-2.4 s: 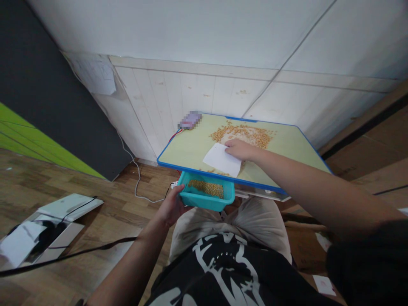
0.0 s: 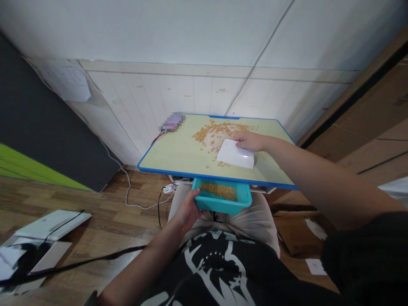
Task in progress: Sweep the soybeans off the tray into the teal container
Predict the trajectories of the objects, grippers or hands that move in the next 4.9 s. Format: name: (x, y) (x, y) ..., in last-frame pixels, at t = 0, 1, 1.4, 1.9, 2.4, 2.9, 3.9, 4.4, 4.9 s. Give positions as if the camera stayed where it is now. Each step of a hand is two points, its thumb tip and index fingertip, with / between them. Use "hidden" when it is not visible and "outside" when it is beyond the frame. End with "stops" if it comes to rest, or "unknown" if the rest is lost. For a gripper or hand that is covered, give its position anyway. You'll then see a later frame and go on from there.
white card: (236, 154) (234, 165) (235, 166) (241, 154) (232, 146) (231, 153) (234, 163) (230, 148) (230, 159)
yellow soybeans: (223, 137) (226, 137) (226, 137) (221, 135) (221, 135) (220, 135) (224, 137) (212, 134) (222, 135)
right hand: (237, 146)/(232, 149) (234, 156)/(231, 159) (234, 159)/(231, 161) (240, 147)/(238, 150) (234, 139)/(228, 139) (231, 146)/(226, 147) (233, 155)/(229, 157) (232, 141)/(227, 143) (228, 153)/(225, 155)

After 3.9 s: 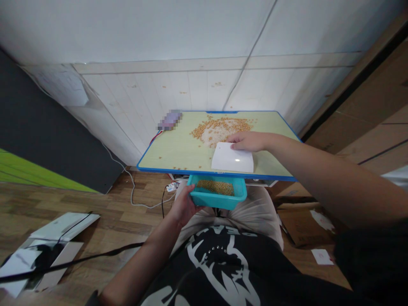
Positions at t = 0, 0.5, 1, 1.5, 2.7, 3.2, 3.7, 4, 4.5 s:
teal plastic container: (217, 191) (217, 191) (217, 191) (217, 191) (217, 192) (217, 192) (199, 191) (189, 191) (189, 190)
white card: (233, 158) (229, 143) (229, 154) (232, 161) (233, 159) (231, 162) (219, 155) (204, 149) (196, 157)
yellow soybeans: (221, 132) (210, 130) (220, 131) (221, 131) (221, 130) stops
left hand: (197, 184)/(201, 181) (197, 184)/(201, 182) (197, 184)/(201, 182) (197, 184)/(200, 180) (197, 184)/(202, 181) (196, 184)/(201, 182) (177, 189)/(183, 186) (166, 189)/(173, 187) (167, 186)/(174, 186)
right hand: (231, 150)/(228, 152) (231, 136)/(226, 138) (227, 148)/(224, 150) (230, 155)/(225, 156) (232, 152)/(228, 155) (228, 154)/(223, 157) (220, 146)/(218, 149) (205, 141)/(202, 144) (196, 148)/(196, 151)

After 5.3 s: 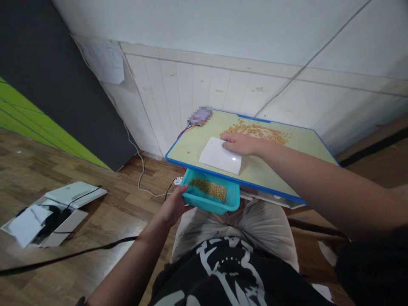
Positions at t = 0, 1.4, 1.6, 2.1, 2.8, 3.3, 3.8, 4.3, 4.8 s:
teal plastic container: (210, 191) (201, 189) (202, 189) (212, 191) (235, 199) (238, 201) (239, 202) (235, 201) (232, 200)
white card: (221, 156) (201, 154) (204, 158) (245, 171) (334, 144) (284, 125) (248, 126) (211, 123) (213, 126)
yellow soybeans: (256, 133) (260, 131) (259, 132) (256, 140) (256, 140) (256, 140) (256, 140) (256, 140) (241, 143)
left hand: (189, 184)/(194, 183) (180, 183)/(186, 182) (180, 183)/(186, 182) (190, 186)/(196, 184) (216, 189)/(217, 185) (219, 190)/(221, 187) (218, 191)/(221, 189) (211, 191)/(217, 189) (209, 190)/(213, 188)
right hand: (223, 146)/(222, 150) (199, 145)/(195, 148) (200, 148)/(198, 151) (249, 163)/(247, 166) (339, 140)/(339, 142) (297, 119)/(289, 120) (252, 117)/(247, 116) (220, 116)/(215, 117) (222, 123)/(217, 124)

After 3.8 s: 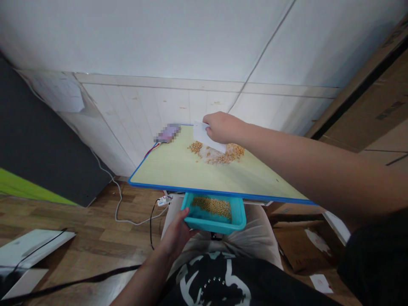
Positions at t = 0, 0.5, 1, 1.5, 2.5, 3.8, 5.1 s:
teal plastic container: (214, 212) (209, 213) (207, 212) (200, 210) (191, 213) (187, 216) (184, 210)
white card: (208, 138) (178, 139) (180, 141) (180, 146) (182, 158) (175, 167) hidden
yellow soybeans: (216, 154) (216, 154) (205, 154) (202, 156) (219, 140) (215, 139) hidden
left hand: (190, 206)/(197, 202) (183, 207)/(192, 203) (181, 207)/(189, 203) (173, 207)/(183, 202) (158, 211)/(171, 205) (155, 212)/(171, 202) (156, 201)/(169, 203)
right hand: (208, 129)/(206, 128) (183, 131)/(181, 133) (188, 137)/(185, 139) (187, 142)/(186, 145) (195, 156)/(194, 160) (184, 166)/(182, 169) unknown

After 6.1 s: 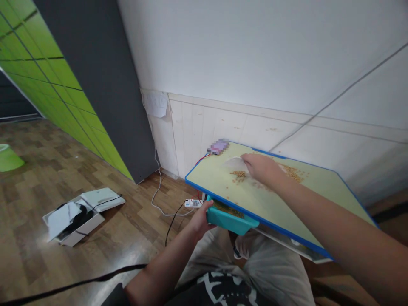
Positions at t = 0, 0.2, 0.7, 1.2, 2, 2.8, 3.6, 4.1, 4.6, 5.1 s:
white card: (235, 163) (234, 162) (231, 162) (252, 159) (246, 169) (243, 177) (242, 180) (239, 183) (237, 188) (236, 189)
yellow soybeans: (252, 178) (252, 178) (251, 179) (262, 181) (240, 179) (231, 184) (226, 189) (226, 193) (225, 196) (225, 201)
right hand: (246, 163)/(242, 164) (245, 161)/(239, 162) (241, 162)/(235, 161) (260, 152)/(256, 150) (253, 164)/(248, 162) (250, 170)/(244, 169) (250, 175)/(244, 174) (247, 177)/(240, 178) (244, 182)/(236, 182) (243, 183)/(236, 185)

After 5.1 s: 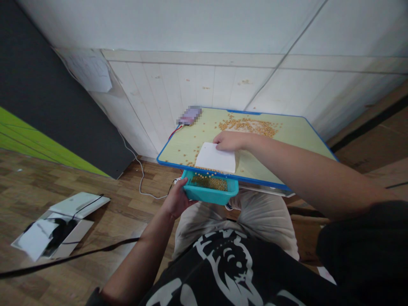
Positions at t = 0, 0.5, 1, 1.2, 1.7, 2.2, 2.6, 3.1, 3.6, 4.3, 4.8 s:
teal plastic container: (210, 188) (210, 187) (209, 186) (210, 186) (210, 187) (211, 187) (211, 187) (211, 188) (211, 188) (193, 190) (180, 185)
white card: (215, 157) (215, 158) (245, 143) (264, 153) (247, 159) (233, 160) (225, 164) (241, 136) (237, 140) (214, 130) (208, 138)
yellow soybeans: (207, 172) (248, 127) (227, 128) (227, 128) (247, 131) (247, 131) (247, 131) (227, 125) (227, 125) (227, 125) (235, 143)
left hand: (188, 178)/(195, 176) (188, 178)/(195, 177) (189, 178)/(195, 177) (190, 177)/(195, 176) (190, 178)/(195, 177) (190, 178)/(196, 177) (191, 177)/(196, 177) (191, 178)/(196, 177) (191, 178)/(196, 177) (170, 187)/(179, 185) (155, 182)/(166, 181)
right hand: (222, 150)/(216, 153) (220, 149)/(215, 153) (245, 136)/(239, 139) (265, 146)/(259, 149) (251, 154)/(249, 157) (238, 154)/(232, 157) (231, 157)/(228, 161) (244, 128)/(238, 128) (242, 134)/(236, 135) (222, 124)/(217, 124) (214, 130)/(211, 130)

